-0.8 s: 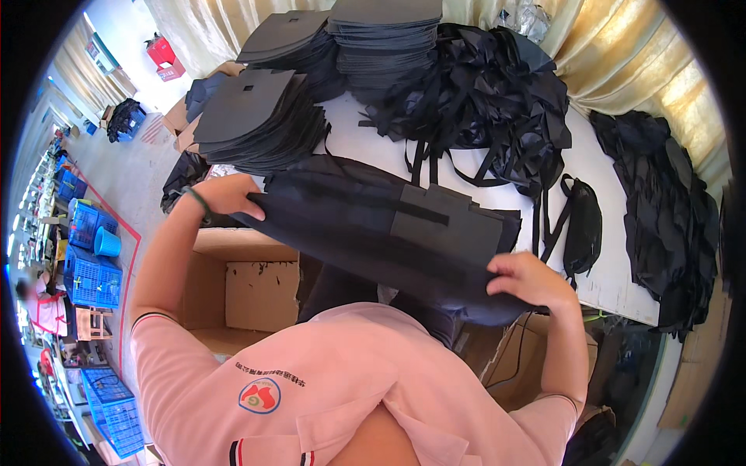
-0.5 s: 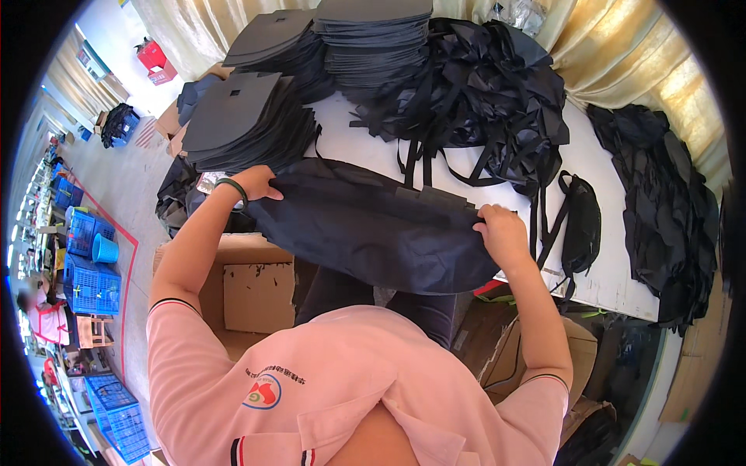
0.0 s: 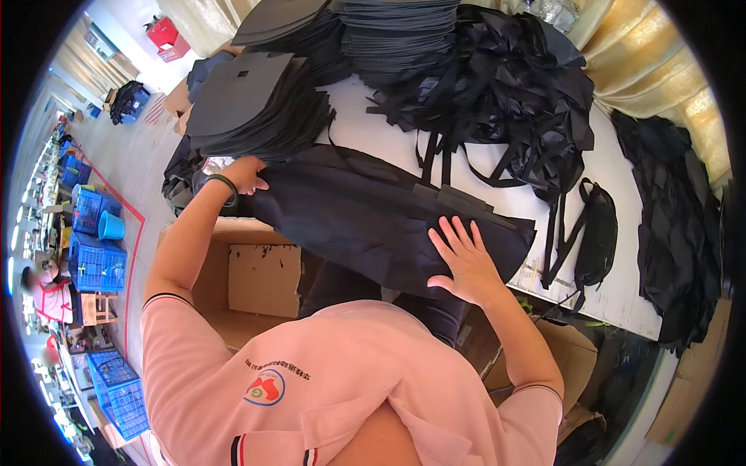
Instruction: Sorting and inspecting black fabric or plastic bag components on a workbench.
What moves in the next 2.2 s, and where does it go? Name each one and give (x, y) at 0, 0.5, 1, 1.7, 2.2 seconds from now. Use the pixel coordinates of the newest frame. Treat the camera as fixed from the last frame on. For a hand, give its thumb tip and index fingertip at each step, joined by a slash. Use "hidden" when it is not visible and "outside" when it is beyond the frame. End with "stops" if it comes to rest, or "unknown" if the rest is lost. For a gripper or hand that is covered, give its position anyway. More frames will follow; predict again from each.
long black fabric bag piece with strap: (375, 221) (360, 249) (352, 223) (438, 275) (438, 275)
dark grey foam panel with square hole: (239, 93) (239, 93) (237, 87) (390, 195) (378, 208)
left hand: (265, 189)/(262, 176) (360, 190)/(353, 164) (247, 119)/(246, 95) (335, 251)/(369, 204) (386, 184)/(386, 177)
right hand: (431, 285)/(433, 233) (355, 208)/(352, 161) (380, 188)/(370, 191) (402, 170)/(402, 162) (419, 206)/(403, 195)

